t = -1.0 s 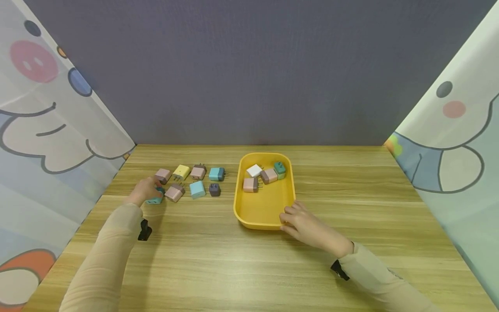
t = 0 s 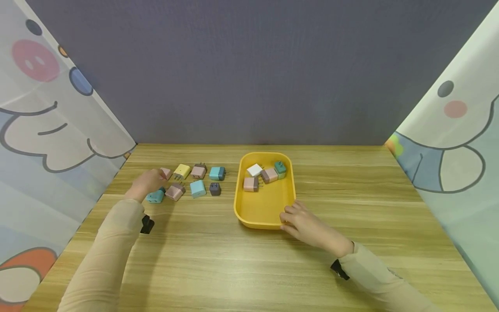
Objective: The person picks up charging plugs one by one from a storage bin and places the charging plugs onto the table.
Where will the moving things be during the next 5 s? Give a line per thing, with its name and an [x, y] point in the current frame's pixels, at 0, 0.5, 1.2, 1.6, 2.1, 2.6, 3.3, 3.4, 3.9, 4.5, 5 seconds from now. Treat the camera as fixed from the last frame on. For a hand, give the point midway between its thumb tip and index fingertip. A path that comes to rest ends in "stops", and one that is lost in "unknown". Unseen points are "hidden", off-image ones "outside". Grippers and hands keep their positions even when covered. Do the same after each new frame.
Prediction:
left hand: [161, 181] [171, 175] [198, 169] [214, 166] [231, 163] [245, 164] [260, 168] [260, 169] [260, 176] [263, 185] [266, 185]

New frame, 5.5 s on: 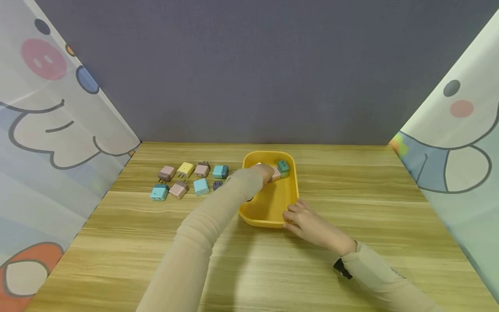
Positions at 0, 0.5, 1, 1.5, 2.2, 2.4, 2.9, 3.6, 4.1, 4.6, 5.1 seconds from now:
pink charging plug: hidden hidden hidden [255, 178] [247, 177] [243, 178] [234, 178] [224, 186] [221, 193] [218, 199] [217, 202]
left hand: [271, 181] [269, 185] [266, 184] [262, 178] [251, 178] [248, 178] [238, 178] [224, 184] [222, 192] [221, 199] [218, 203]

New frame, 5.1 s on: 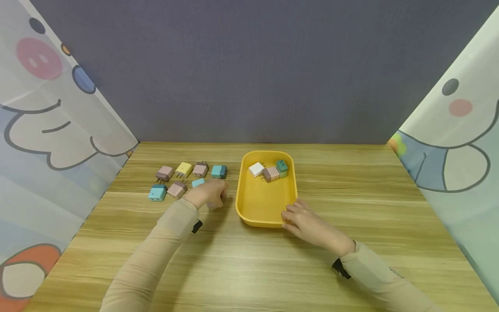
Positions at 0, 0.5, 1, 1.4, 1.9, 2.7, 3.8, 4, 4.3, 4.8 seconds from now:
left hand: [216, 203] [216, 205] [218, 207] [218, 208] [221, 208] [229, 188] [253, 169] [257, 167] [265, 163] [271, 163]

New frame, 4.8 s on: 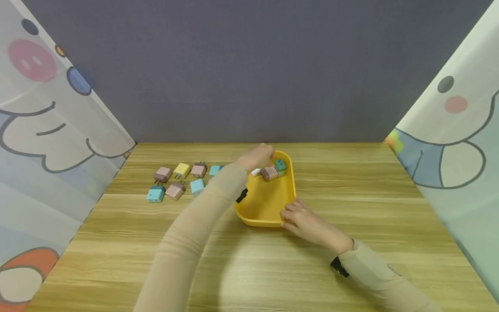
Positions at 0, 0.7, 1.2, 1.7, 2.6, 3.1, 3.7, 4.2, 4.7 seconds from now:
left hand: [269, 162] [275, 166] [275, 170] [273, 172] [274, 174] [270, 176] [270, 176] [273, 179] [273, 182]

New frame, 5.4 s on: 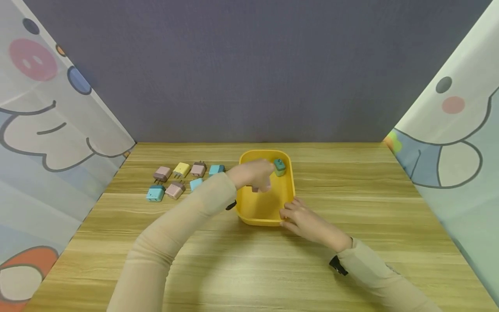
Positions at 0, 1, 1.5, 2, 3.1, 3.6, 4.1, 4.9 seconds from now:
pink charging plug: [261, 186] [247, 192] [236, 191] [228, 190] [203, 196] [197, 198] [194, 201] [194, 203]
left hand: [264, 186] [250, 191] [240, 192] [231, 194] [204, 196] [196, 200] [195, 203] [192, 204]

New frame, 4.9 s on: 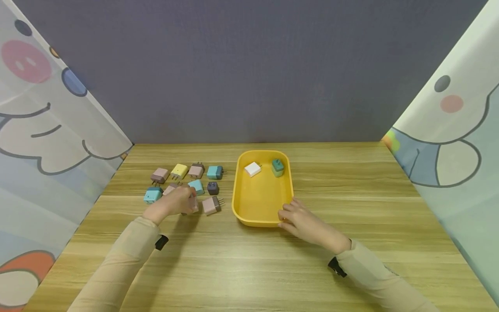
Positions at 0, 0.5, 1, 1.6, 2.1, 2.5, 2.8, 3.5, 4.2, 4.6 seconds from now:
left hand: [190, 206] [190, 207] [192, 207] [191, 206] [196, 201] [209, 197] [218, 191] [235, 180] [244, 171] [249, 168]

